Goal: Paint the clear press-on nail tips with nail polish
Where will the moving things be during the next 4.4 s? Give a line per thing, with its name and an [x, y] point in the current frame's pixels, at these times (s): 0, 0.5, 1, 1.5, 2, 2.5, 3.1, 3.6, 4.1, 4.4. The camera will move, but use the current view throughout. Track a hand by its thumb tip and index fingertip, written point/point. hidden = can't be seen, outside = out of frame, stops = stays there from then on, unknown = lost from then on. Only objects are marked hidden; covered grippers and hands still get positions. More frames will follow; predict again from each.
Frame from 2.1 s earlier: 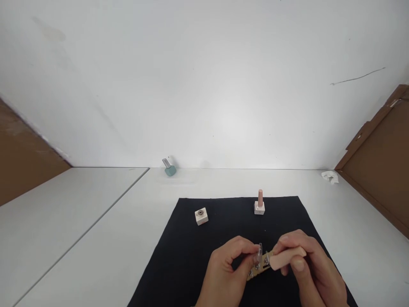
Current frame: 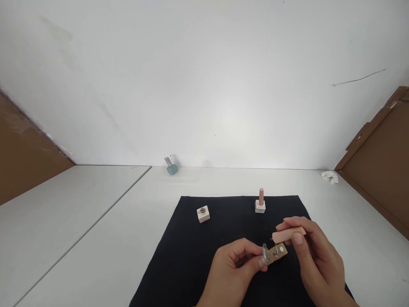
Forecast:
pink nail polish brush cap: [287, 235] [288, 234] [287, 243] [284, 232] [289, 230] [289, 237] [281, 246] [286, 235] [290, 235] [285, 233]
left hand: [266, 257]/[265, 260] [269, 258]/[265, 260] [265, 259]/[268, 265] [273, 256]/[266, 261] [271, 253]/[264, 257] [272, 251]/[264, 255] [272, 255]/[266, 256] [267, 255]/[267, 258] [265, 256]/[267, 260] [264, 258]/[267, 261]
right hand: [296, 233]/[285, 226] [297, 232]/[285, 225] [294, 237]/[283, 230] [291, 232]/[282, 227] [295, 227]/[286, 223] [295, 234]/[286, 227] [288, 242]/[279, 235] [292, 234]/[283, 228] [294, 234]/[285, 227] [290, 229]/[283, 225]

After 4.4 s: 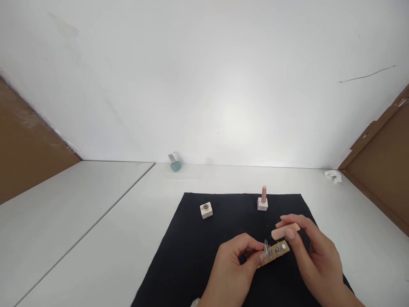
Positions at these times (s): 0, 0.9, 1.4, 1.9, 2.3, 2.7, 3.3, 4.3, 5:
pink nail polish brush cap: [284, 231] [287, 227] [289, 220] [292, 232] [291, 225] [294, 223] [312, 206] [314, 205] [309, 205]
clear nail tip on metal peg: [267, 248] [266, 252] [256, 236] [265, 247] [270, 252] [269, 253] [315, 260] [303, 254] [297, 251]
left hand: [263, 254]/[267, 258] [263, 256]/[267, 261] [261, 239]/[259, 243] [261, 249]/[263, 254] [266, 255]/[268, 262] [270, 257]/[269, 262] [306, 258]/[306, 261] [281, 248]/[298, 250] [278, 244]/[294, 246]
right hand: [289, 228]/[283, 223] [290, 222]/[283, 220] [293, 213]/[287, 211] [296, 223]/[288, 220] [296, 221]/[289, 218] [298, 219]/[289, 215] [323, 197]/[311, 199] [324, 195]/[311, 200] [319, 195]/[307, 199]

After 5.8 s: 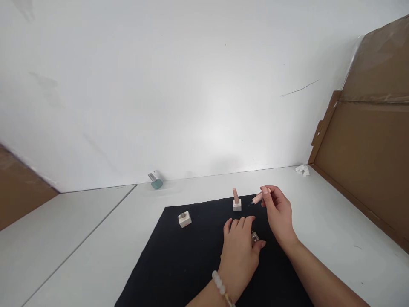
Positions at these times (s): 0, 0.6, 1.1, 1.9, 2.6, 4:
pink nail polish brush cap: [260, 196] [261, 197] [261, 196] [231, 233] [222, 232] [223, 230]
open white square polish bottle: [185, 219] [185, 219] [184, 220] [218, 226] [220, 237] [210, 234]
left hand: [255, 241]/[256, 221] [252, 240]/[260, 223] [188, 221]/[183, 212] [209, 231]/[216, 224] [206, 243]/[218, 227] [209, 229]/[212, 228]
right hand: [264, 187]/[260, 193] [263, 187]/[259, 193] [265, 187]/[261, 190] [239, 239]/[229, 228] [227, 235]/[220, 229] [226, 233]/[224, 229]

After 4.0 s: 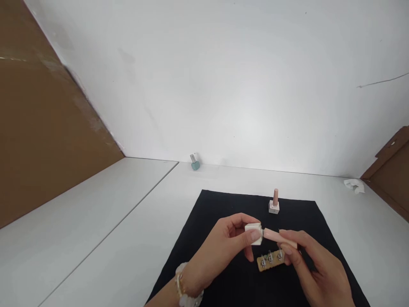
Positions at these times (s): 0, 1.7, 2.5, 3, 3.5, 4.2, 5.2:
pink nail polish brush cap: [279, 238] [313, 204] [297, 209] [293, 208] stops
open white square polish bottle: [254, 234] [227, 212] stops
clear nail tip on metal peg: [280, 255] [280, 255] [280, 255] [286, 256] [297, 273] [282, 306] [282, 296]
wooden nail tip holder strip: [277, 258] [277, 258] [277, 258] [277, 258] [279, 259] [283, 262] [285, 263]
left hand: [263, 232]/[262, 230] outside/[283, 278] [278, 273]/[276, 253] [281, 264]/[284, 265] [288, 277]/[294, 278] [268, 304]/outside [270, 298]/[281, 305]
right hand: [285, 244]/[279, 236] [317, 200]/[310, 198] [300, 205]/[293, 202] [300, 206]/[292, 202] unknown

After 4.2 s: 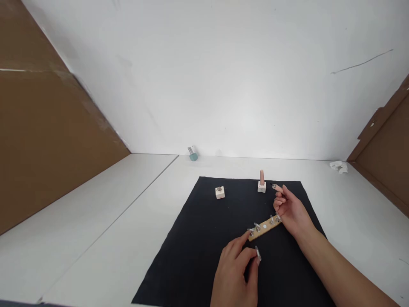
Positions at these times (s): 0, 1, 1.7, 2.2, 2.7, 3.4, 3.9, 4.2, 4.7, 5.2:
clear nail tip on metal peg: [258, 254] [259, 248] [232, 234] [228, 230] stops
left hand: [249, 255]/[257, 261] [251, 252]/[260, 256] [226, 233]/[233, 238] [239, 248]/[245, 248] [247, 236]/[252, 239] [246, 240]/[251, 243] [253, 229]/[256, 229] stops

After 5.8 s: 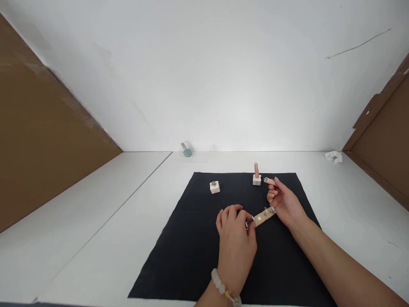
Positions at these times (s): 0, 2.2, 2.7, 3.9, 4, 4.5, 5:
pink nail polish brush cap: [270, 181] [270, 181] [274, 180] [257, 194] [255, 195] [258, 193] [261, 191]
clear nail tip on metal peg: [222, 223] [222, 223] [222, 224] [243, 207] [245, 210] [247, 213] [247, 213]
right hand: [274, 176]/[270, 175] [272, 179]/[274, 181] [276, 177]/[277, 179] unknown

